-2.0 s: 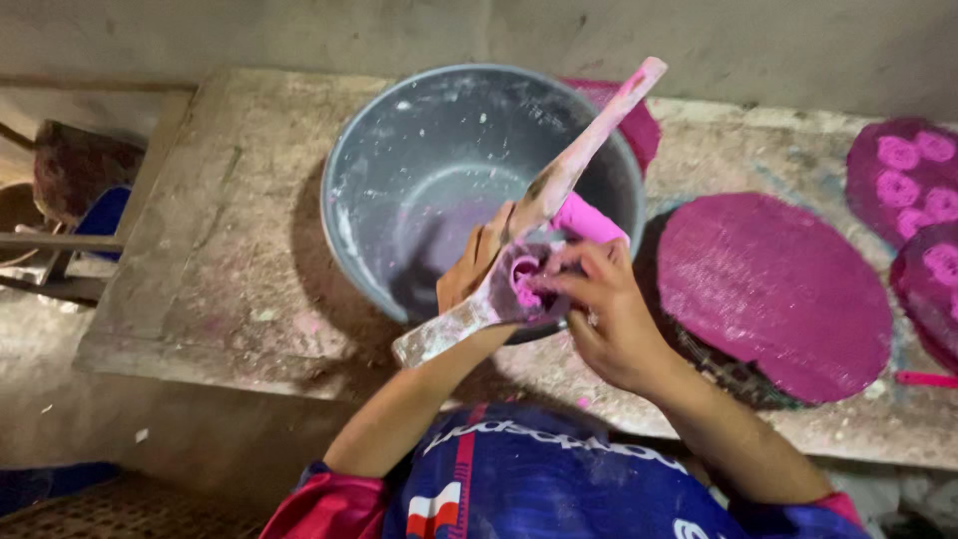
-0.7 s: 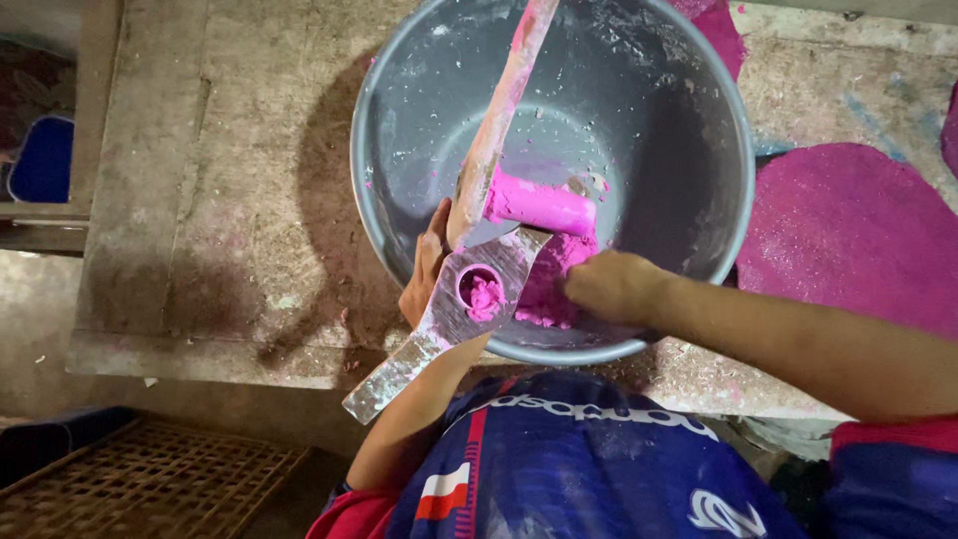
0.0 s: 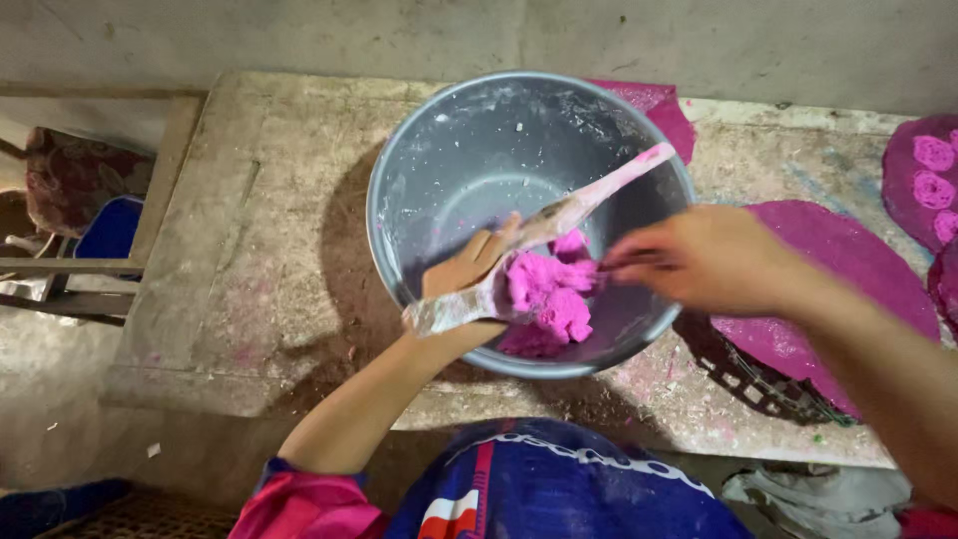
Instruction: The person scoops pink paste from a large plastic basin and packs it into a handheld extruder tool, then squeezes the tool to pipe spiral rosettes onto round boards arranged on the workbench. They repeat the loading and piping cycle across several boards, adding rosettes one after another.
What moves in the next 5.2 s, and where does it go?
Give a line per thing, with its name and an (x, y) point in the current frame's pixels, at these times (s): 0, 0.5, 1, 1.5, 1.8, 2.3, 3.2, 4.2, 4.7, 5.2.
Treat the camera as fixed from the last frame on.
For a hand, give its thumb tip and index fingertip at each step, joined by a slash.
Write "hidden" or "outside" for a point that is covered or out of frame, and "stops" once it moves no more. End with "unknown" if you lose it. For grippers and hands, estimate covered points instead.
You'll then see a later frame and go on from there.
wooden-handled paste extruder: (506, 281) (473, 238) (484, 213) (504, 256) (464, 249) (467, 247) (478, 204) (644, 398) (863, 328) (893, 339)
thin paste-covered spatula: (602, 269) (555, 234) (551, 244) (551, 257) (551, 267) (554, 261) (542, 232) (530, 309) stops
left hand: (527, 290)/(516, 220) (500, 254)/(472, 210) (501, 220)/(478, 172) (527, 272)/(524, 212) (499, 275)/(483, 209) (497, 261)/(487, 203) (496, 219)/(476, 168) (634, 415)/(634, 382) (812, 368)/(828, 297) (793, 254)/(823, 229)
right hand: (622, 284)/(607, 267) (606, 271)/(595, 239) (571, 280)/(571, 244) (578, 288)/(571, 262) (658, 299)/(622, 262) (641, 291)/(617, 255) (566, 261)/(558, 231) (708, 457)/(710, 424) outside/(836, 383) outside/(878, 398)

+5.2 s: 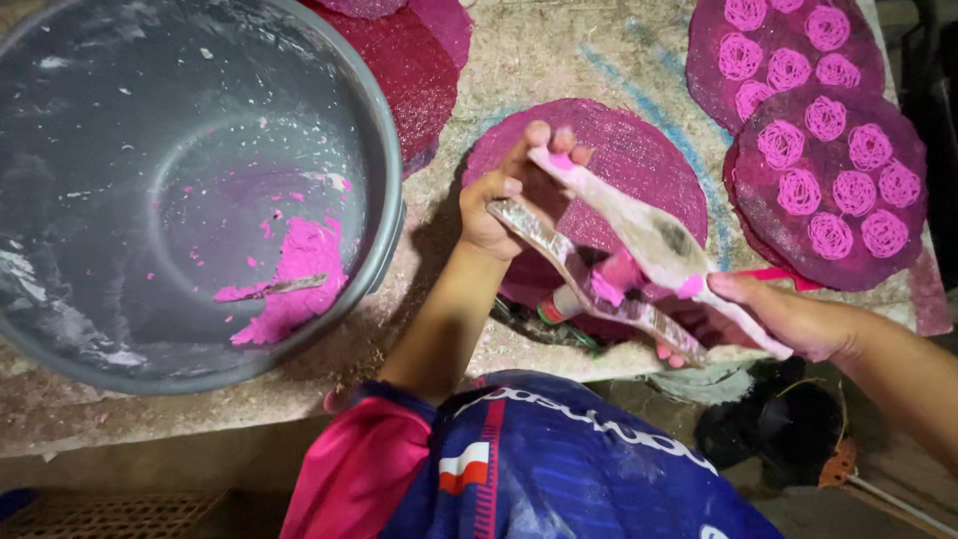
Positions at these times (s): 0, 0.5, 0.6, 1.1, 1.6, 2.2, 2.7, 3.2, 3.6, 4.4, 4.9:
wooden-handled paste extruder: (632, 258) (591, 230) (602, 212) (600, 198) (602, 195) (602, 184) (580, 139) (576, 119) (574, 127) (595, 102) (590, 101)
left hand: (507, 187)/(536, 151) (460, 134)/(487, 130) (463, 125)/(496, 119) (466, 105)/(497, 105) (510, 180)/(530, 183) (451, 79)/(509, 81) (437, 61)/(472, 68) (432, 38)/(471, 43) (487, 114)/(534, 137) (469, 0)/(503, 25) (470, 6)/(504, 29)
right hand: (712, 278)/(654, 307) (657, 252)/(639, 291) (663, 240)/(647, 273) (656, 233)/(645, 264) (656, 232)/(634, 240) (658, 207)/(623, 245) (627, 162)/(634, 210) (626, 144)/(638, 188) (623, 150)/(621, 182) (643, 129)/(641, 173) (640, 122)/(635, 165)

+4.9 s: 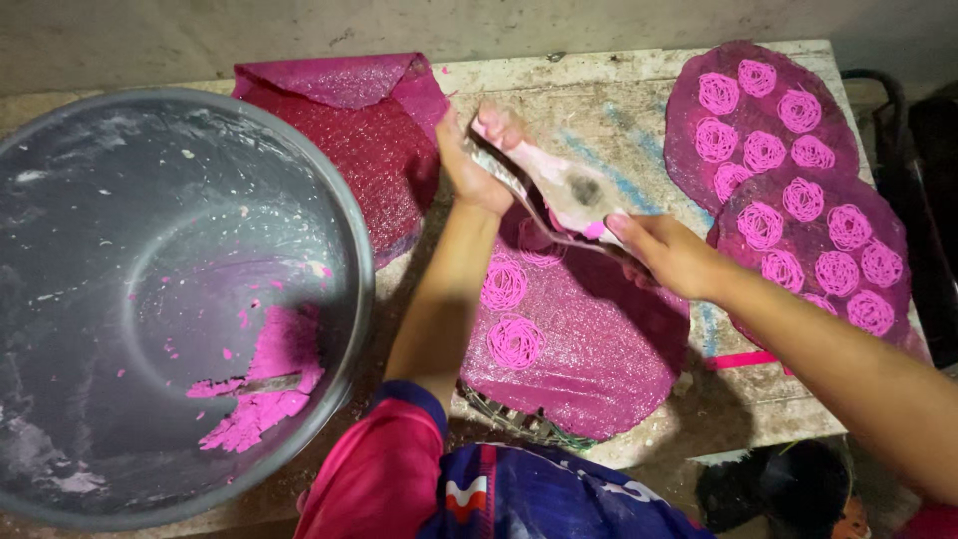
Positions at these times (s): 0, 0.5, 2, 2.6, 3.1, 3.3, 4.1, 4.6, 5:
wooden-handled paste extruder: (569, 195) (587, 182) (630, 208) (647, 184) (660, 197) (520, 379) (315, 349) (216, 322) (124, 354)
left hand: (449, 107)/(483, 128) (518, 128)/(548, 142) (530, 114)/(546, 144) (580, 146)/(611, 183) (597, 256)/(604, 198) (506, 454)/(554, 413) (228, 408)/(253, 416) (241, 359)/(229, 332) (168, 363)/(131, 334)
right hand: (619, 217)/(617, 252) (631, 205)/(642, 239) (674, 233)/(673, 251) (688, 210)/(690, 221) (685, 276)/(673, 258) (615, 422)/(642, 368) (381, 371)/(336, 358) (193, 405)/(175, 371) (148, 409)/(86, 382)

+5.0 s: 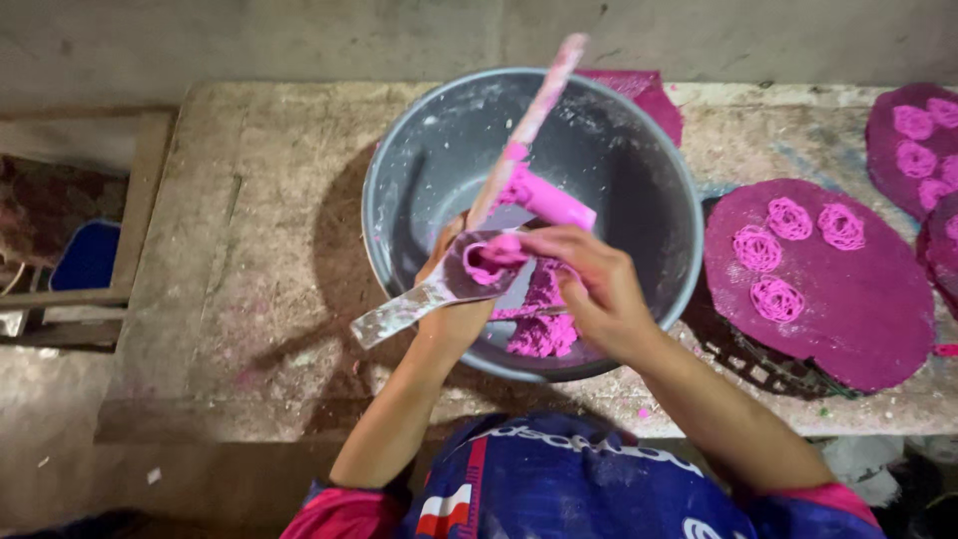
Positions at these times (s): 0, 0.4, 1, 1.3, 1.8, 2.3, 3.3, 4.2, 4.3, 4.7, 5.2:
wooden-handled paste extruder: (479, 255) (455, 269) (449, 273) (453, 271) (451, 267) (445, 253) (502, 265) (477, 212) (494, 232) (480, 258) (443, 226)
thin paste-covered spatula: (527, 311) (530, 313) (584, 243) (592, 278) (609, 349) (559, 326) hidden (549, 242) (566, 256) (542, 273) (556, 255)
left hand: (510, 266)/(490, 238) (485, 274)/(458, 224) (489, 272)/(456, 227) (487, 270)/(453, 220) (481, 261)/(452, 218) (480, 249)/(458, 218) (520, 271)/(510, 215) (483, 217)/(434, 149) (502, 234)/(471, 167) (500, 292)/(494, 255) (452, 247)/(440, 212)
right hand: (552, 280)/(523, 247) (583, 307)/(575, 279) (612, 245)/(608, 247) (603, 302)/(605, 302) (665, 351)/(651, 345) (599, 331)/(582, 318) (597, 298)/(572, 267) (604, 277)/(589, 251) (608, 267)/(592, 250) (629, 300)/(587, 261) (633, 282)/(607, 255)

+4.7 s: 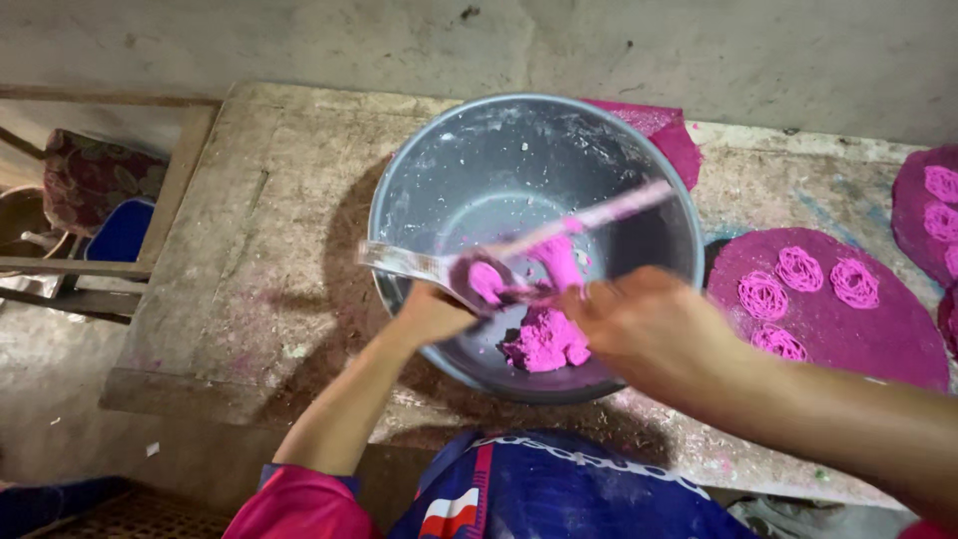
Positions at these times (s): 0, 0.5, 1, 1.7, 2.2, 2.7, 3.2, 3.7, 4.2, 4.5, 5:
wooden-handled paste extruder: (479, 273) (447, 237) (655, 324) (817, 422) (908, 467) (888, 407) (888, 405) (895, 397) (930, 405) (884, 381) (869, 318)
thin paste-covered spatula: (531, 293) (549, 278) (549, 307) (549, 344) stops
left hand: (494, 307)/(494, 271) (454, 258)/(446, 224) (588, 382)/(607, 356) (770, 455)/(785, 393) (852, 332)/(929, 308) (811, 262)/(839, 271) (812, 256)/(838, 271) (796, 276)/(832, 322) (760, 376)/(785, 335) (799, 234)/(895, 238) (770, 208)/(799, 214)
right hand: (612, 330)/(575, 287) (619, 313)/(598, 284) (802, 319)/(777, 202) outside/(889, 360) outside/(864, 523) (957, 471)/(878, 473) (948, 462)/(907, 512) outside/(906, 468) outside/(918, 454) (941, 434)/(844, 436) (926, 353)/(881, 390)

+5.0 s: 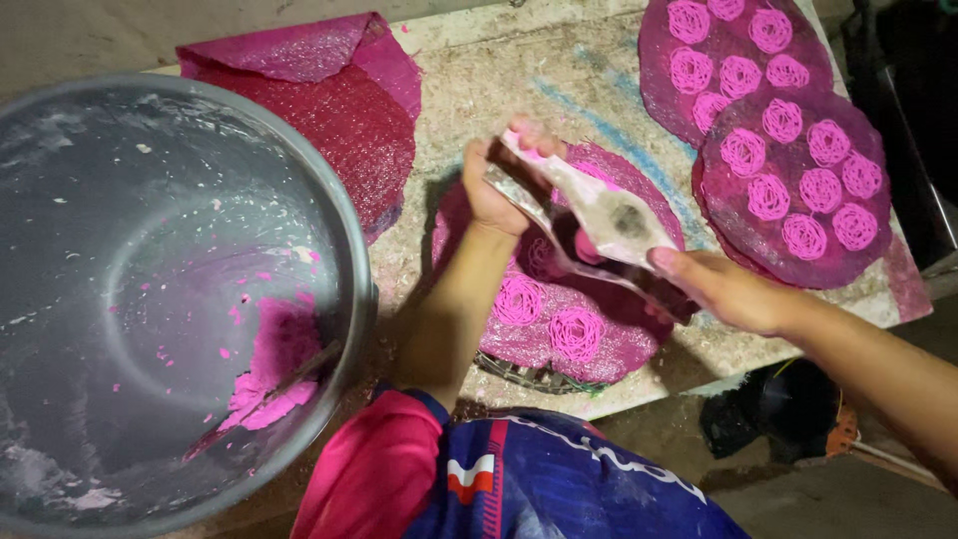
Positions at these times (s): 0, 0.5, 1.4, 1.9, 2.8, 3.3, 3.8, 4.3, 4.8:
wooden-handled paste extruder: (611, 228) (616, 215) (677, 209) (742, 302) (804, 303) (792, 324) (781, 327) (698, 336) (705, 319)
pink paste rosette: (545, 258) (545, 258) (551, 252) (563, 265) hidden hidden (205, 341) hidden hidden
left hand: (484, 135)/(516, 131) (496, 123)/(519, 122) (554, 274)/(541, 218) (562, 264)/(572, 238) (513, 249)/(520, 218) (476, 267)/(471, 252) (222, 346)/(219, 307) (642, 437)/(662, 383) (667, 408)/(695, 394)
right hand: (665, 249)/(650, 287) (665, 239)/(666, 283) (740, 257)/(687, 256) (782, 378)/(727, 336) (832, 384)/(715, 328) (819, 413)/(715, 346) (812, 402)/(701, 356) (690, 375)/(660, 429) (683, 367)/(667, 423)

